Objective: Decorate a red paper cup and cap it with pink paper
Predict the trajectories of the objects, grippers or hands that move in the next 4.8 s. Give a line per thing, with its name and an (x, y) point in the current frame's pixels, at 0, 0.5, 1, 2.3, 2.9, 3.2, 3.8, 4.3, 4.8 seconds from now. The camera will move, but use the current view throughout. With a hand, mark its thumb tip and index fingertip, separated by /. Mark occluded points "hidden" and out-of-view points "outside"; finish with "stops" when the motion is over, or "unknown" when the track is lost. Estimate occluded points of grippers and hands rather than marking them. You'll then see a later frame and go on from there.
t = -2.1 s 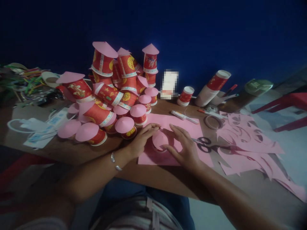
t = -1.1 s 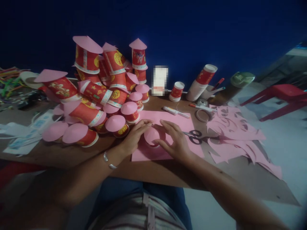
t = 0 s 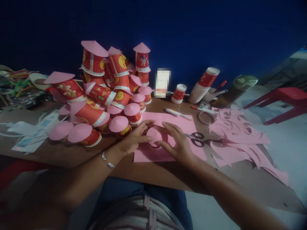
left hand: (153, 139)/(154, 123) (151, 137)/(154, 121) (149, 130)/(152, 120) (155, 144)/(157, 122) (154, 135)/(157, 123) (154, 132)/(156, 123) (153, 133)/(155, 123) (153, 134)/(155, 123) (152, 130)/(154, 123)
right hand: (158, 142)/(160, 123) (156, 144)/(160, 123) (200, 120)/(197, 104) (161, 141)/(165, 118) (167, 134)/(169, 116) (166, 137)/(171, 119) (158, 149)/(168, 125) (162, 144)/(166, 126) (159, 143)/(164, 123)

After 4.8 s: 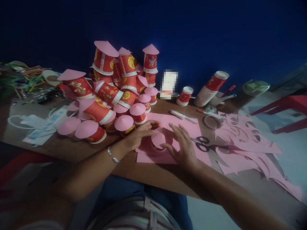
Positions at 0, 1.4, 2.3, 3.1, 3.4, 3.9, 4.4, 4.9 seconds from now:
red paper cup with pink cone cap: (158, 141) (163, 135) stops
left hand: (157, 131)/(159, 124) (162, 139)/(162, 123) (158, 136)/(162, 121) (158, 137)/(161, 125) (160, 131)/(157, 120) (162, 135)/(162, 124) (164, 137)/(162, 124) (164, 138)/(163, 124)
right hand: (163, 144)/(171, 125) (166, 139)/(174, 118) (165, 140)/(173, 119) (165, 140)/(172, 119) (165, 139)/(172, 119) (165, 140)/(172, 119) (169, 139)/(175, 119) (172, 135)/(176, 118)

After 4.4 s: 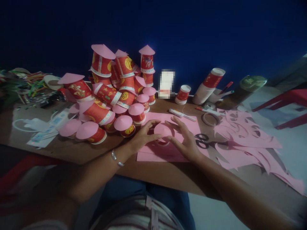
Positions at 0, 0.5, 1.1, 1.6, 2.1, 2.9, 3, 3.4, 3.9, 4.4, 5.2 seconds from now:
red paper cup with pink cone cap: (163, 134) (163, 134) (164, 134) (164, 133) (164, 133) (165, 124) (165, 117) (136, 97) (132, 102) stops
left hand: (162, 136)/(161, 122) (162, 136)/(161, 123) (162, 136)/(161, 123) (163, 136)/(161, 123) (164, 146)/(162, 122) (162, 138)/(156, 122) (161, 137)/(157, 125) (160, 138)/(159, 132) (159, 138)/(159, 131) (160, 138)/(160, 131) (167, 137)/(169, 132)
right hand: (167, 137)/(172, 117) (170, 133)/(173, 116) (170, 128)/(172, 114) (166, 136)/(172, 114) (167, 141)/(173, 113) (164, 134)/(166, 119) (163, 128)/(166, 113) (136, 108)/(139, 94) (133, 111)/(136, 97) (142, 111)/(145, 99) (184, 119)/(182, 114)

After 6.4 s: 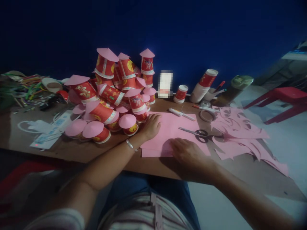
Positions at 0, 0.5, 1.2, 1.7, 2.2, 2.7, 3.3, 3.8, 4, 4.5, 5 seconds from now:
pink paper sheet: (173, 134) (173, 132) (174, 132) (175, 132) (178, 133) (178, 128) (176, 133) (179, 127) (175, 130) (174, 139) (175, 140)
left hand: (159, 122)/(162, 117) (159, 121)/(161, 117) (158, 121)/(160, 116) (159, 122)/(160, 117) (159, 122)/(160, 117) (159, 120)/(161, 116) (167, 125)/(170, 120) (164, 129)/(162, 124) (159, 128)/(165, 138) (163, 137)/(162, 137) (162, 138)/(162, 135)
right hand: (171, 154)/(171, 151) (176, 155)/(174, 152) (176, 156)/(176, 154) (180, 156)/(179, 155) (190, 151)/(187, 154) (203, 146)/(196, 143) (190, 149)/(189, 153) (204, 136)/(202, 139) (200, 144)/(197, 145) (184, 152)/(181, 150) (176, 118)/(170, 115)

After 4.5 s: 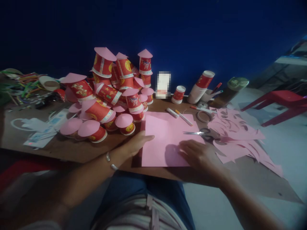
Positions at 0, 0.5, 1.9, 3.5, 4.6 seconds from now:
pink paper sheet: (170, 139) (172, 140) (175, 134) stops
thin tape roll ring: (203, 116) (203, 116) (200, 117) (162, 132) (154, 144)
left hand: (159, 137)/(158, 137) (158, 138)/(159, 135) (154, 134)/(151, 133) (152, 131)/(151, 121) (149, 133)/(150, 122)
right hand: (179, 152)/(177, 150) (173, 118)/(167, 115) (190, 113)/(187, 112) (171, 140)/(168, 141) (165, 151)/(162, 152)

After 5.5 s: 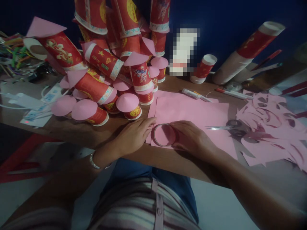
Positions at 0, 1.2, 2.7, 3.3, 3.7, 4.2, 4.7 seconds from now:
white marker pen: (201, 96) (201, 96) (186, 113) (205, 95) (206, 94) (212, 99) (204, 100)
yellow marker cap: hidden hidden (176, 110) (180, 100) (177, 97) (174, 97) (174, 97)
left hand: (150, 129)/(157, 120) (163, 142)/(170, 118) (179, 112)/(180, 109) (178, 101)/(179, 103) (170, 99)/(176, 95) (165, 141)/(168, 117) (164, 141)/(166, 120)
right hand: (173, 144)/(169, 125) (179, 124)/(175, 112) (188, 115)/(183, 113) (206, 97)/(208, 96) (207, 97)/(207, 94) (206, 98)/(205, 95) (208, 96)/(203, 98)

